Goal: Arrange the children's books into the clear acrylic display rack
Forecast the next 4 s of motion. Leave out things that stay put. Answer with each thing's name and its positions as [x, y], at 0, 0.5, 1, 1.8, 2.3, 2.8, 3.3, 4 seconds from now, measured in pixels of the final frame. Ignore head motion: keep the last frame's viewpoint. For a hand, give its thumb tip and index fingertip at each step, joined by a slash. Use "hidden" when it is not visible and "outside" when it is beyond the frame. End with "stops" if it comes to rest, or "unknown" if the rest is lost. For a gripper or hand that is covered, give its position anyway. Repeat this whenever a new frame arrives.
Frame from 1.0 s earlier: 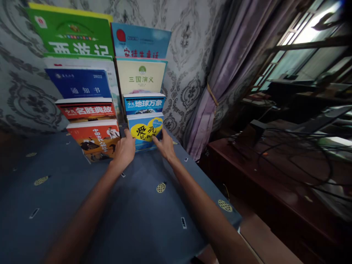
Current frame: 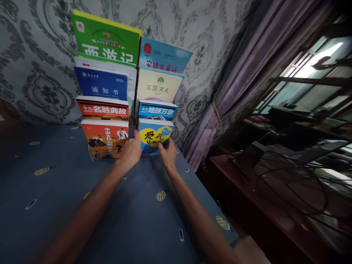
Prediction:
left hand: [136, 143]/[137, 132] [133, 149]/[136, 132] [137, 147]/[137, 127] [138, 148]/[138, 131] [137, 164]/[138, 145] [137, 164]/[133, 149] [141, 158]/[134, 142] [147, 145]/[138, 129]
right hand: [160, 143]/[162, 140] [160, 145]/[162, 138] [163, 136]/[164, 132] [165, 128]/[167, 125] [167, 129]/[168, 126] [159, 147]/[163, 142] [162, 145]/[166, 139] [170, 119]/[168, 117]

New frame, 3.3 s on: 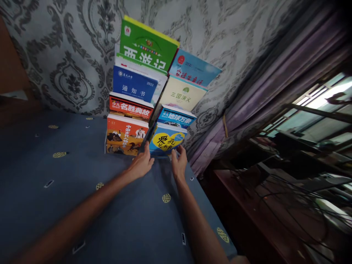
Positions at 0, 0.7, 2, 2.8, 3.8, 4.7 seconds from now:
left hand: [153, 159]/[148, 142] [160, 147]/[154, 131] [163, 142]/[153, 129] [162, 143]/[156, 131] [163, 142]/[156, 132] [163, 143]/[153, 129]
right hand: [174, 149]/[178, 144] [188, 127]/[184, 124] [188, 124]/[182, 123] [182, 125]/[177, 128] [188, 122]/[183, 121] unknown

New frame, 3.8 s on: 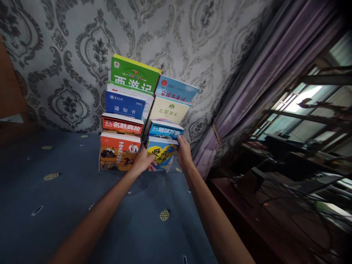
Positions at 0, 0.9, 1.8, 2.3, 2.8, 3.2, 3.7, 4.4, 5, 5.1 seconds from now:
left hand: [156, 155]/[149, 146] [156, 156]/[146, 143] [159, 141]/[148, 122] [159, 141]/[149, 122] [159, 144]/[149, 124] [154, 178]/[155, 157] [133, 213]/[142, 201] [135, 197]/[138, 181] [147, 170]/[142, 155] [148, 170]/[143, 156]

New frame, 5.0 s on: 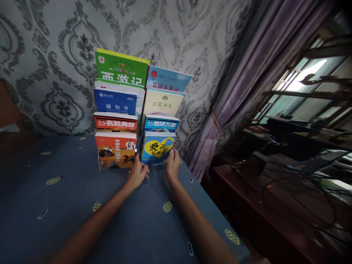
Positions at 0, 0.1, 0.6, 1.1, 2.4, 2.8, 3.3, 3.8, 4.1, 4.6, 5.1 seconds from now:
left hand: [146, 165]/[140, 152] [147, 165]/[141, 152] [147, 167]/[142, 152] [148, 168]/[141, 152] [147, 167]/[141, 151] [152, 161]/[144, 143] [152, 158]/[142, 143] [151, 159]/[143, 143] [151, 159]/[144, 144] [152, 159]/[143, 143] [152, 160]/[145, 139]
right hand: [172, 150]/[169, 146] [171, 150]/[168, 147] [170, 149]/[166, 148] [169, 150]/[166, 147] [172, 146]/[167, 144] [177, 139]/[173, 135] [171, 144]/[167, 143] [168, 146]/[167, 144] [168, 146]/[167, 145] [168, 145]/[166, 145] [166, 144]/[170, 134]

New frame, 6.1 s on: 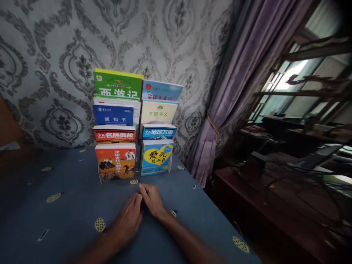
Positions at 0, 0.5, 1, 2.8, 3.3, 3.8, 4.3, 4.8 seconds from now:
left hand: [139, 211]/[148, 202] [138, 211]/[147, 199] [126, 221]/[135, 214] [71, 217]/[87, 203] [76, 207]/[88, 203] [73, 203]/[81, 194] [91, 160]/[88, 149] [103, 165]/[96, 151]
right hand: [140, 183]/[144, 196] [140, 184]/[144, 196] [139, 200]/[139, 207] unknown

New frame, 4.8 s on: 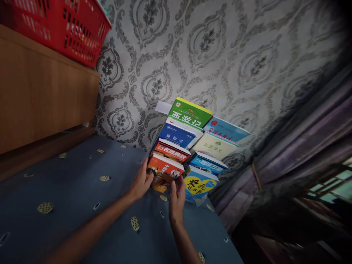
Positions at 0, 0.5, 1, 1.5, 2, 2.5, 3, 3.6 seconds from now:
left hand: [152, 173]/[148, 157] [153, 174]/[149, 157] [160, 159]/[154, 144] [161, 148]/[156, 136] [165, 141]/[160, 132] [165, 113]/[169, 114] [177, 100]/[179, 106] [177, 102]/[179, 106]
right hand: [174, 181]/[179, 173] [172, 178]/[177, 172] [182, 166]/[188, 160] [186, 161]/[191, 154] [187, 147]/[189, 143] [197, 138]/[199, 132] [209, 111]/[210, 106] [203, 108]/[201, 107]

